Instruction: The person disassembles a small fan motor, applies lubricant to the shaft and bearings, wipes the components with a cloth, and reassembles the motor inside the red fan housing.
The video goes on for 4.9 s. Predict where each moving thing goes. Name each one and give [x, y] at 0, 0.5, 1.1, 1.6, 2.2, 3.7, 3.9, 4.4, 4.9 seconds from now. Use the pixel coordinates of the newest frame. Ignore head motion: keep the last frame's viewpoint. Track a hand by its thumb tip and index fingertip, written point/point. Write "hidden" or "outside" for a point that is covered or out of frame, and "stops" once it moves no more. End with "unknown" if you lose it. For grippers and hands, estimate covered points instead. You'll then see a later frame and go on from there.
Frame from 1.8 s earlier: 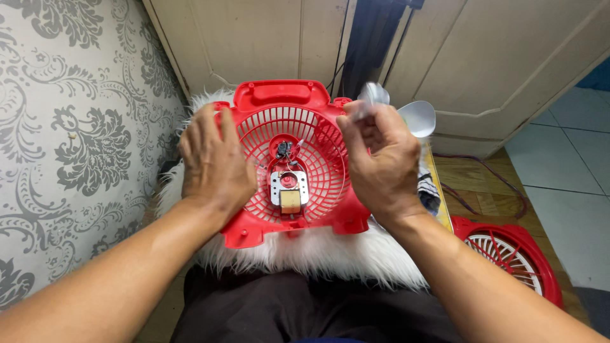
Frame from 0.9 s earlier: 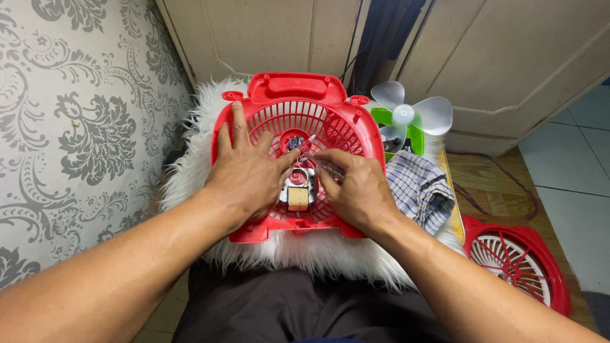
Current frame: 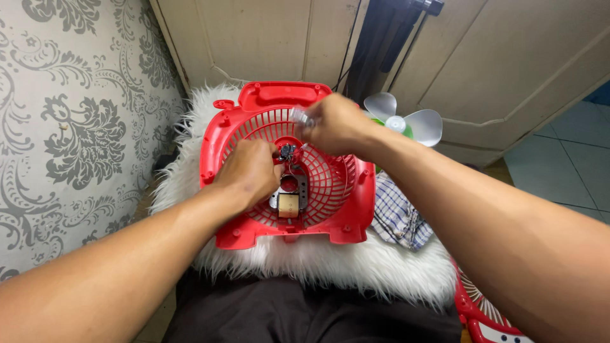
clear-handled screwdriver: [302, 118] [297, 139] [298, 130] [300, 129] [297, 134] [400, 98] [443, 153] hidden hidden
left hand: [280, 168]/[275, 162] [289, 168]/[289, 165] [293, 167]/[294, 165] [299, 175]/[285, 180] [298, 186]/[286, 187] [299, 185]/[293, 160] [291, 200]/[285, 159] [286, 223]/[288, 172] [292, 220]/[295, 171]
right hand: [304, 135]/[307, 133] [304, 153]/[300, 143] [299, 145]/[295, 131] [301, 146]/[301, 137] [303, 148]/[301, 131] [388, 92]/[382, 101] [433, 135]/[425, 153] [402, 165]/[413, 155] [391, 164]/[393, 158]

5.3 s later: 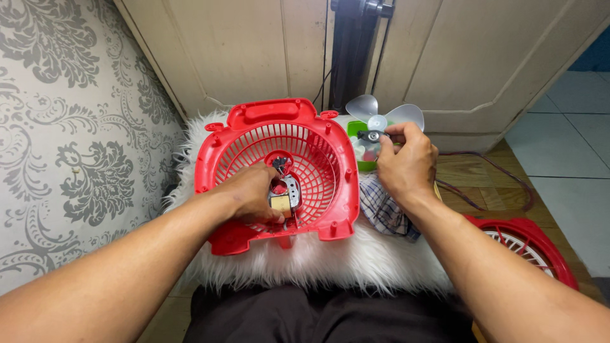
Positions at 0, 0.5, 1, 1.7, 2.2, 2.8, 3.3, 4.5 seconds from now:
black bearing bracket: [373, 136] [338, 138] [328, 148] [322, 153] [322, 151] [309, 141] [315, 141] [308, 142]
left hand: [277, 222]/[277, 183] [277, 212]/[278, 168] [280, 215]/[278, 169] [276, 215]/[275, 169] [295, 205]/[282, 156] [300, 148]/[300, 139] [306, 148]/[306, 142] [298, 146]/[299, 142]
right hand: [383, 137]/[388, 133] [349, 141]/[352, 135] [336, 152]/[342, 143] [331, 158]/[334, 149] [332, 153]/[336, 145] [385, 175]/[427, 165] [380, 186]/[402, 183] [398, 179]/[402, 184]

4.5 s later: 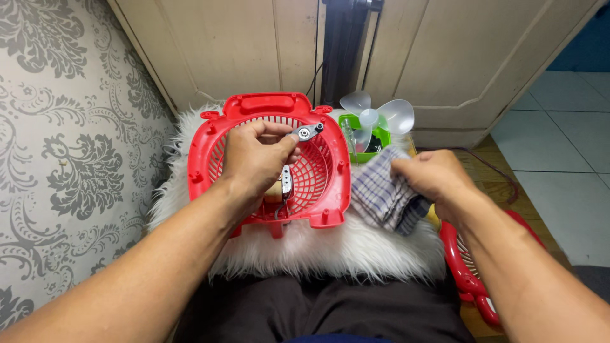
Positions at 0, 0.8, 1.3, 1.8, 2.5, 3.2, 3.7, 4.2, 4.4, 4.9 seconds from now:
black bearing bracket: [304, 133] [312, 109] [315, 125] [317, 130] [310, 131] [292, 147] [291, 176] [300, 177] [304, 178] [306, 178]
checkered cloth: [388, 191] [336, 171] [343, 195] [349, 235] [342, 238] [335, 276] [326, 313] [326, 323] outside [331, 339]
left hand: [294, 137]/[294, 134] [320, 115]/[318, 109] [317, 134]/[317, 148] [311, 136]/[313, 149] [305, 136]/[312, 134] [281, 146]/[289, 150] [281, 173]/[289, 172] [291, 178]/[297, 176] [295, 182]/[297, 180] [293, 187]/[297, 185]
right hand: [392, 171]/[396, 177] [336, 121]/[332, 114] [326, 122]/[331, 119] [336, 131]/[327, 130] [317, 140]/[318, 129] [304, 154]/[301, 145] [302, 183]/[300, 173] [308, 179]/[313, 166] [315, 179]/[320, 166] [322, 173]/[327, 160]

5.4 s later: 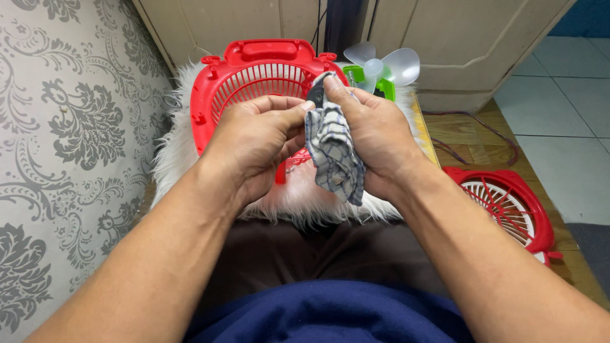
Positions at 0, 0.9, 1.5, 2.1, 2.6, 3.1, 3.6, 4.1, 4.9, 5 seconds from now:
black bearing bracket: [316, 93] [295, 113] [288, 109] [289, 97] [294, 104] [292, 94] [290, 84] [294, 92] [290, 86] [286, 81]
checkered cloth: [334, 145] [326, 147] [324, 147] [321, 134] [325, 130] [330, 119] [320, 151] [324, 143] [331, 131] [332, 134]
left hand: [307, 106]/[310, 108] [285, 91]/[291, 104] [280, 91]/[285, 96] [281, 86]/[287, 85] [285, 90]/[288, 88] [306, 108]/[302, 111] [285, 89]/[280, 86] [289, 88]/[293, 88] [276, 83]/[276, 80] [273, 79]/[277, 81]
right hand: [335, 78]/[317, 96] [302, 105]/[304, 113] [299, 118]/[303, 108] [295, 107]/[299, 90] [303, 102]/[310, 90] [330, 63]/[321, 73] [304, 91]/[298, 100] [305, 97]/[310, 100] [328, 71]/[319, 95] [342, 65]/[324, 84]

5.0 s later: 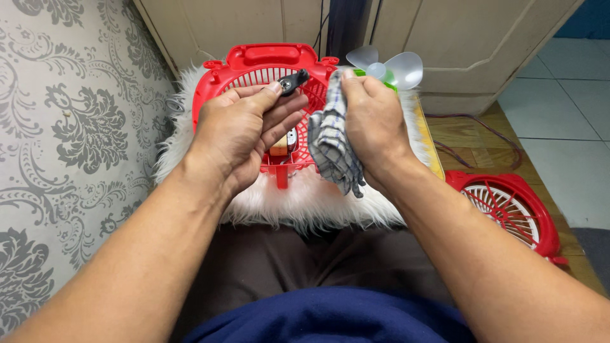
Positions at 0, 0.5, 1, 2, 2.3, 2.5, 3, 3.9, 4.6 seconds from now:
black bearing bracket: [288, 85] [292, 87] [298, 97] [366, 115] [378, 106] [371, 109] hidden hidden hidden
checkered cloth: [334, 138] [320, 127] [343, 141] [440, 173] [431, 181] [442, 172] [536, 148] [413, 122] [381, 155]
metal rotor with shaft and black bracket: hidden hidden hidden [368, 141] [363, 145] [377, 138] [428, 102] [351, 85] [344, 95]
left hand: [275, 83]/[279, 85] [293, 88]/[287, 87] [293, 100]/[290, 96] [354, 119]/[346, 113] [363, 113]/[359, 106] [356, 116]/[351, 112] [382, 131]/[371, 120] [341, 68]/[352, 78] [356, 76]/[361, 80]
right hand: [344, 69]/[326, 88] [307, 83]/[317, 83] [328, 84]/[330, 98] [393, 140]/[396, 139] [373, 153]/[379, 154] [387, 137]/[391, 140] [457, 106]/[440, 116] [382, 74]/[383, 86] [364, 77]/[343, 103]

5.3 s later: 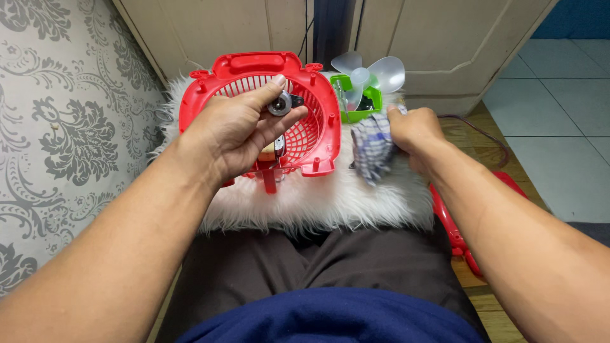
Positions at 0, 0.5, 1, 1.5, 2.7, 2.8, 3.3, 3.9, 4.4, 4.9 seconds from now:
black bearing bracket: hidden [355, 162] [342, 131] [323, 88] [290, 99] [292, 99] [306, 111] [307, 108] [306, 112] [318, 137]
checkered cloth: [374, 145] [399, 120] stops
metal rotor with shaft and black bracket: [280, 103] [267, 103] [271, 109] [281, 107] [279, 108] [280, 107] [288, 103] [295, 101] [297, 107] [306, 127]
left hand: [278, 78]/[287, 92] [255, 80]/[270, 102] [259, 86]/[270, 102] [272, 86]/[282, 91] [273, 97]/[287, 95] [275, 98]/[290, 90] [275, 89]/[285, 83] [291, 88]/[291, 73] [297, 93]/[303, 83] [303, 149]/[308, 112]
right hand: [390, 105]/[388, 128] [362, 170]/[351, 158] [353, 148]/[356, 140] [346, 86]/[338, 78] [291, 113]/[292, 88] [289, 112]/[296, 91] [317, 111]/[306, 106] [322, 110]/[312, 105] [320, 116]/[318, 112] [332, 144]/[316, 105]

